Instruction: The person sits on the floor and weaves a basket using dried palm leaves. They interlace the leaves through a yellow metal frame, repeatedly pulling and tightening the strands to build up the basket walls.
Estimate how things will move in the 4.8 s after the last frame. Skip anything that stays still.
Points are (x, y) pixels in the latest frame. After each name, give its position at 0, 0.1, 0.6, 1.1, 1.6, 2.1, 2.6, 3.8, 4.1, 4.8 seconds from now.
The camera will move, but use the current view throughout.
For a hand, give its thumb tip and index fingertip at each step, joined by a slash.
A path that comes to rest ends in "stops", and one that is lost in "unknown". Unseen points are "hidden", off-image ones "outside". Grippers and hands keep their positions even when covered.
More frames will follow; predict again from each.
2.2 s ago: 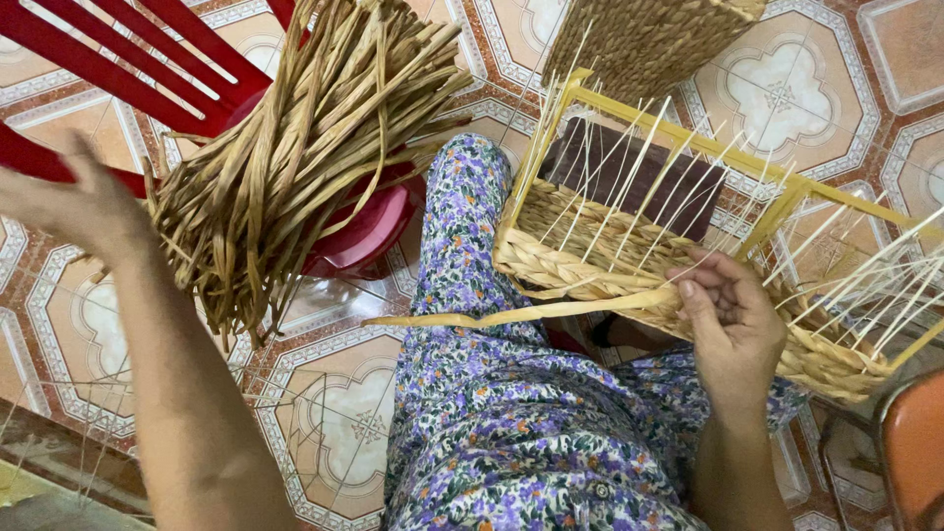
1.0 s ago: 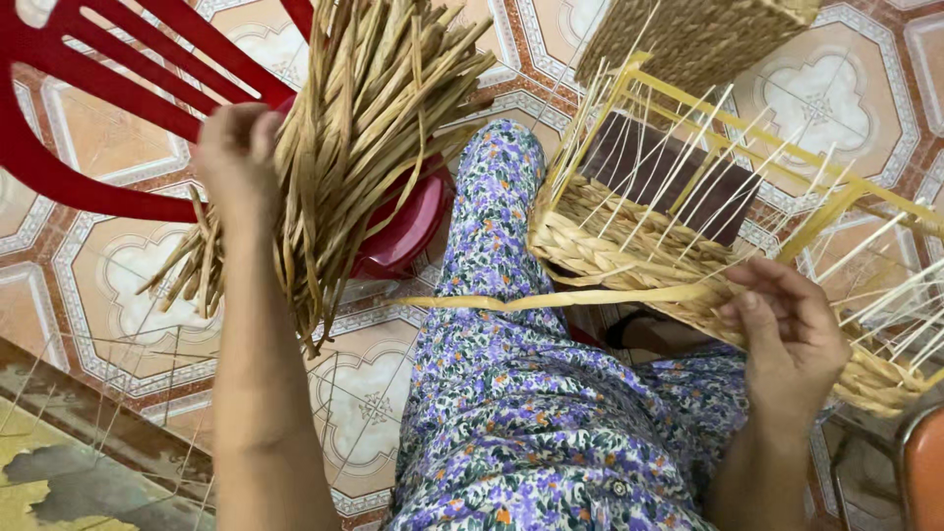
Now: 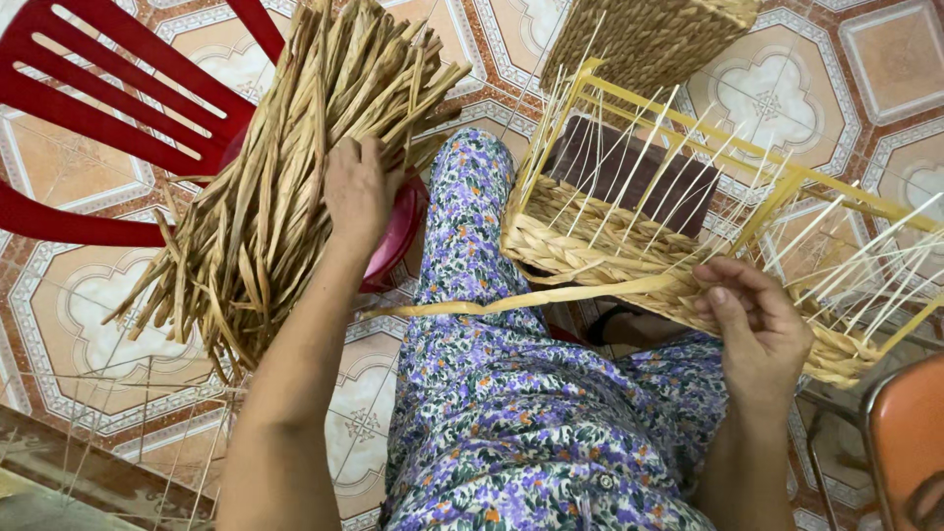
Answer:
partly woven basket with yellow metal frame: (715, 233) (715, 236) (718, 235) (743, 245) (772, 241) (761, 252) (738, 257) (746, 244) (760, 240) (758, 238)
long dried leaf strand: hidden (335, 126) (202, 179) (319, 215) (481, 266) (430, 265) (414, 267) (426, 254) (444, 244) (440, 272)
left hand: (395, 177)/(373, 155) (367, 153)/(355, 148) outside unknown
right hand: (718, 289)/(722, 263) (718, 293)/(722, 267) (718, 292)/(723, 266) (748, 303)/(744, 286) (656, 338)/(665, 329) (668, 278)/(673, 261) (662, 293)/(666, 289) (670, 298)/(675, 295) (673, 302)/(682, 299) (675, 253)/(676, 252)

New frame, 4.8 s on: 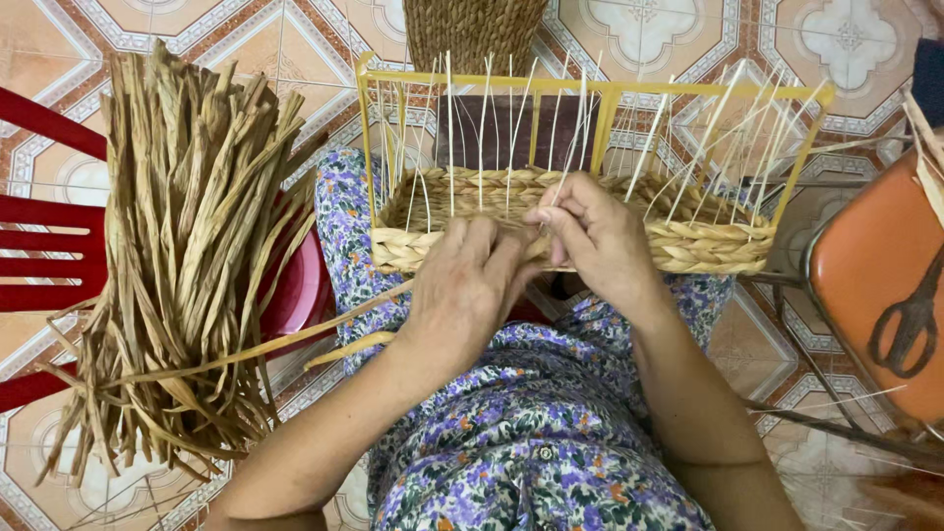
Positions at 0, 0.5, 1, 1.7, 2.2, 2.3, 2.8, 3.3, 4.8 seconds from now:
long dried leaf strand: (314, 329) (300, 349) (280, 353) (469, 278) (322, 362) (323, 362) (292, 321) (256, 273) (270, 343)
left hand: (525, 272)/(521, 241) (496, 267)/(504, 236) (492, 245)/(453, 243) (468, 238)/(454, 180) (471, 266)/(476, 235) (468, 256)/(475, 234) (460, 271)/(463, 253) (425, 254)/(403, 238) (438, 279)/(412, 252)
right hand: (543, 212)/(544, 210) (558, 211)/(555, 201) (513, 225)/(515, 217) (509, 226)/(499, 218) (509, 219)/(510, 214) (509, 220)/(509, 212) (507, 223)/(508, 209) (484, 255)/(477, 226) (491, 229)/(489, 225)

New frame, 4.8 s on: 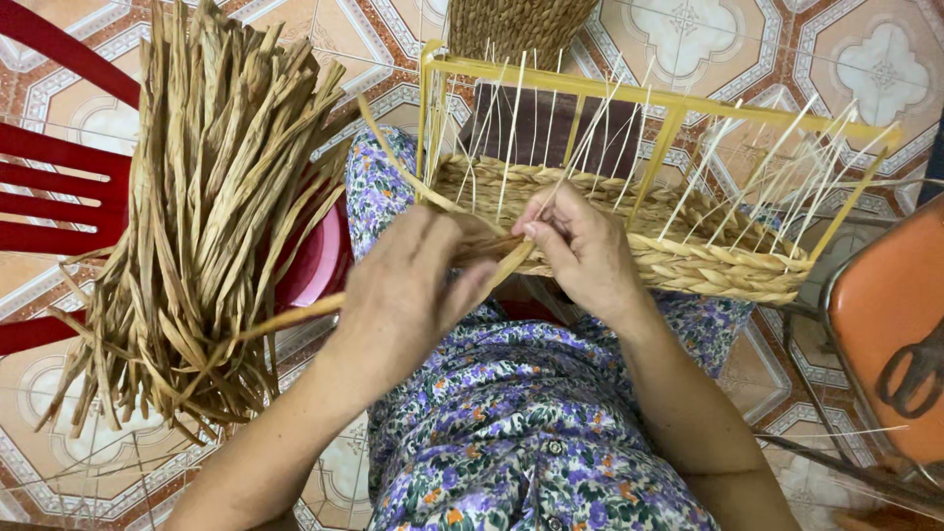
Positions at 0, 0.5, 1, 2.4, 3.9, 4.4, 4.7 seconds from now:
long dried leaf strand: (302, 313) (314, 318) hidden (474, 271) (378, 136) (311, 187) (325, 157)
left hand: (481, 267)/(460, 237) (461, 261)/(453, 251) (448, 286)/(498, 225) (465, 242)/(453, 228) (476, 204)/(475, 197) (426, 218)/(407, 173) (414, 235)/(386, 210)
right hand: (531, 225)/(530, 220) (537, 222)/(537, 215) (555, 208)/(549, 190) (502, 211)/(504, 202) (499, 210)/(498, 199) (479, 217)/(472, 207) (480, 207)/(484, 204)

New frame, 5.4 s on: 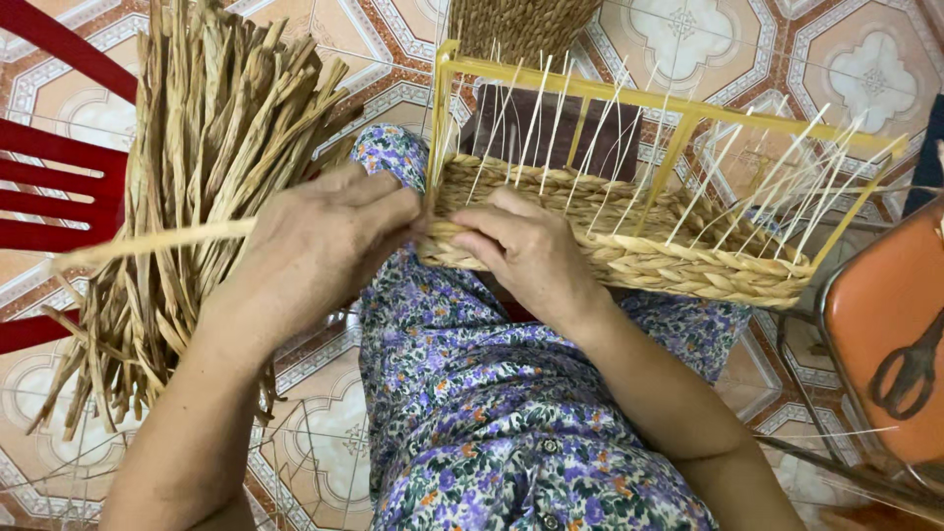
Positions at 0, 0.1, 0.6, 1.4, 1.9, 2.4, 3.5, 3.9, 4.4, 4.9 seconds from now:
partly woven basket with yellow metal frame: (642, 187) (649, 191) (657, 194) (656, 189) (656, 193) (656, 196) (671, 194) (666, 192) (663, 188) (648, 183)
long dried leaf strand: (207, 233) (176, 147) (482, 78) (631, 128) (322, 126) (342, 242) (372, 114) (342, 95) (423, 163) (401, 127)
left hand: (419, 236)/(402, 220) (422, 228)/(392, 212) (452, 192)/(445, 165) (459, 193)/(464, 198) (420, 229)/(400, 191) (455, 263)/(442, 230) (429, 192)/(443, 178) (438, 176)/(457, 172) (400, 175)/(410, 182) (345, 155)/(355, 161)
right hand: (458, 241)/(461, 216) (466, 227)/(471, 212) (491, 206)/(492, 198) (495, 198)/(495, 192) (476, 214)/(468, 204) (482, 206)/(478, 191) (461, 202)/(465, 191) (449, 206)/(448, 205) (564, 195)/(547, 180) (655, 201)/(649, 183)

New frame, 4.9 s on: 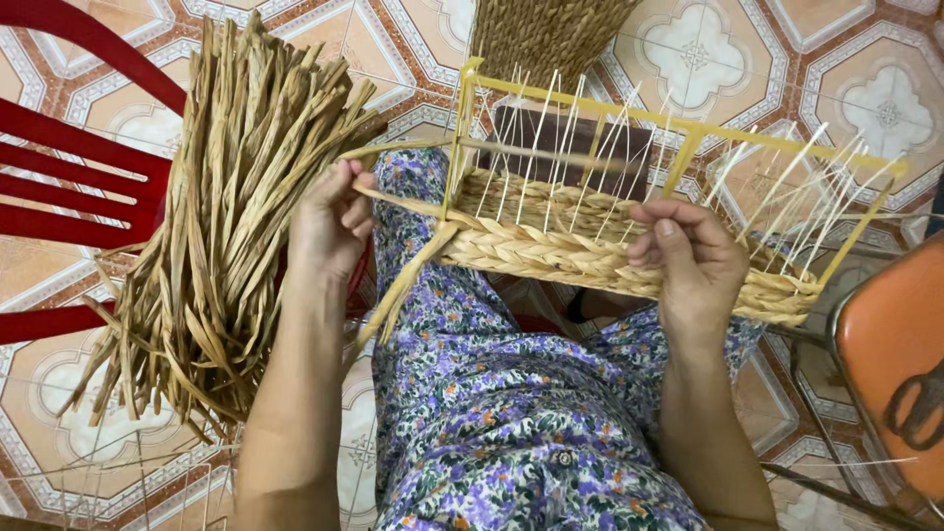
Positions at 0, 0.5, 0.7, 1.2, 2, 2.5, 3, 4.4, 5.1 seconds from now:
partly woven basket with yellow metal frame: (656, 202) (663, 205) (665, 208) (663, 210) (703, 142) (800, 151) (889, 190) (751, 209) (603, 226)
long dried leaf strand: (420, 145) (279, 201) (286, 225) (264, 250) (549, 188) (685, 314) (734, 322) (701, 412) (609, 384)
small dark maroon wooden stool: (568, 153) (568, 153) (568, 153) (568, 153) (568, 153) (568, 153) (570, 196) (610, 114) (610, 114)
left hand: (366, 169)/(375, 176) (282, 174)/(329, 202) (428, 249)/(426, 280) (439, 223)/(428, 223) (432, 112)/(439, 102) (472, 123)/(464, 108) (521, 193)/(500, 188) (490, 139)/(506, 117) (466, 249)/(449, 201)
right hand: (663, 220)/(658, 202) (497, 229)/(488, 211) (464, 214)/(457, 198) (460, 213)/(459, 200) (730, 153)/(753, 139) outside outside (942, 319)/outside (742, 279)/(751, 270)

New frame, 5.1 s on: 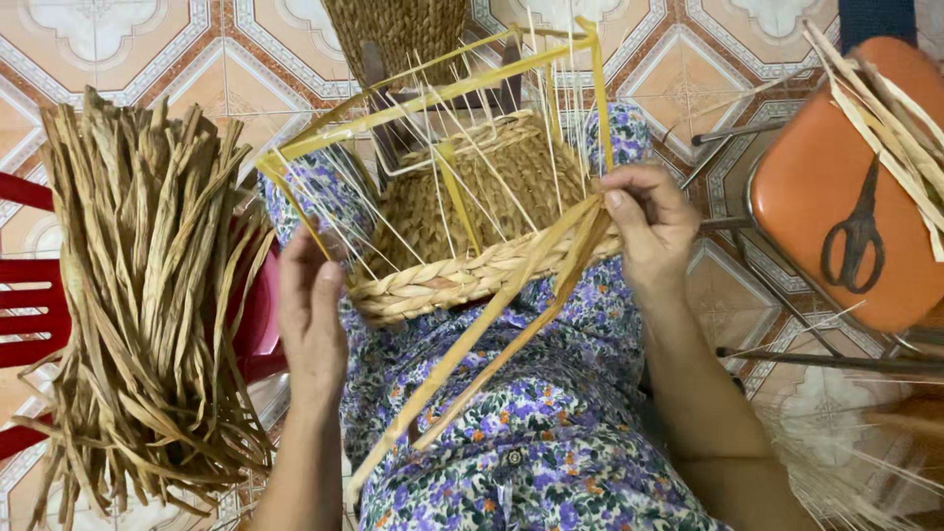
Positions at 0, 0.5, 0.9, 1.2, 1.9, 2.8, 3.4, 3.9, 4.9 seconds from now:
partly woven basket with yellow metal frame: (457, 192) (462, 175) (450, 165) (448, 173) (453, 170) (457, 158) (473, 161) (461, 152) (473, 152)
long dried leaf strand: (524, 339) (514, 351) (507, 334) (501, 335) (497, 349) (524, 322) (507, 321) (521, 321) (545, 327)
orange padded chair with metal legs: (858, 184) (858, 184) (858, 184) (858, 184) (858, 184) (872, 199) outside outside outside
dark rolled sheet holding thin sticks: hidden (657, 404) (657, 404) (657, 404) (657, 404) (657, 404) (657, 404) (673, 407) (660, 381)
left hand: (334, 260)/(305, 220) (312, 216)/(314, 181) (328, 220)/(284, 188) (483, 248)/(495, 233) (594, 235)/(592, 230) (507, 256)/(508, 244) (494, 245)/(499, 232) (506, 248)/(504, 239) (527, 259)/(532, 242)
right hand: (612, 195)/(614, 183) (612, 220)/(612, 197) (594, 223)/(596, 191) (579, 234)/(580, 207) (590, 210)/(586, 195) (777, 241)/(764, 239) (856, 265)/(829, 271) (668, 401)/(659, 389) (634, 341)/(645, 365)

